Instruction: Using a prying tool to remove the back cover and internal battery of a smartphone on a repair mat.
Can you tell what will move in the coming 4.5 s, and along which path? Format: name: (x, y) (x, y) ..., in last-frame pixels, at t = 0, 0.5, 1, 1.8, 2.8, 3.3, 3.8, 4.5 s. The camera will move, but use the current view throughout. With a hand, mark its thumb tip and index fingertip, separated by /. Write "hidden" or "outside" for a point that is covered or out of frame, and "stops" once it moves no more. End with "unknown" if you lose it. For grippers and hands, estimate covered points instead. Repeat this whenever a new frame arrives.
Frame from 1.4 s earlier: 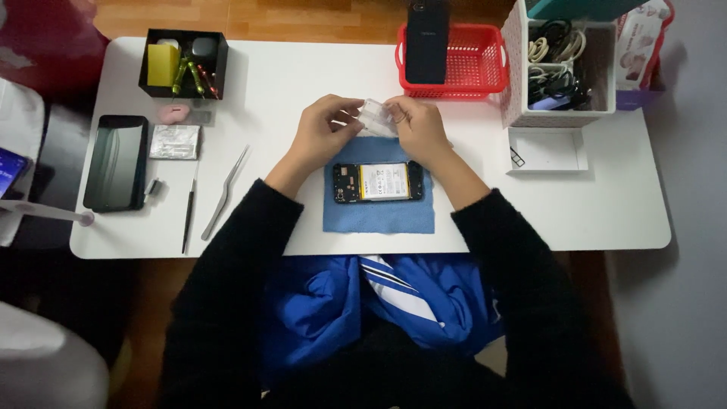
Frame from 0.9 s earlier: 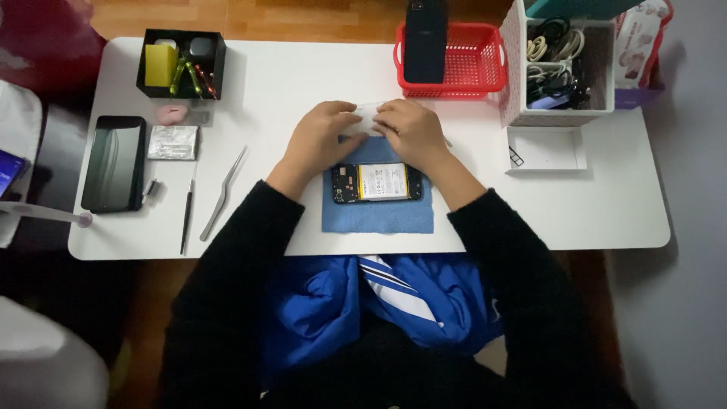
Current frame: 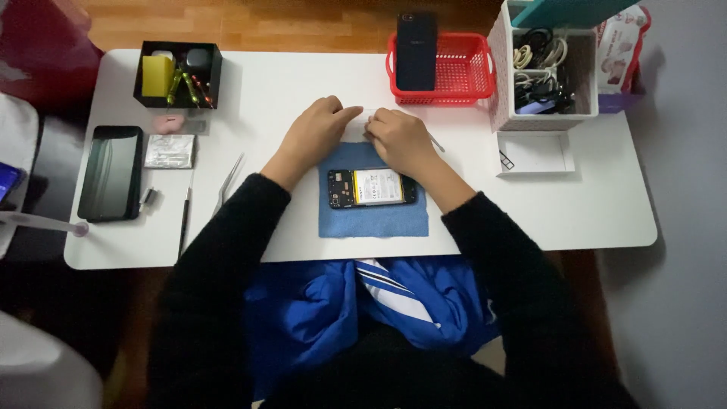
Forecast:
thin silver screwdriver: (435, 141) (435, 141) (435, 141) hidden hidden hidden (426, 123) (443, 116)
left hand: (342, 121)/(355, 109) (346, 113)/(358, 112) (343, 109)/(354, 100) (345, 130)/(356, 99) (342, 134)/(342, 96) (328, 146)/(328, 131) (395, 204)/(394, 162) (327, 122)/(327, 107)
right hand: (372, 134)/(371, 134) (374, 134)/(372, 134) (371, 135)/(371, 133) (376, 132)/(375, 131) (396, 131)/(400, 128) (412, 145)/(418, 139) (430, 130)/(436, 132) (449, 117)/(449, 115)

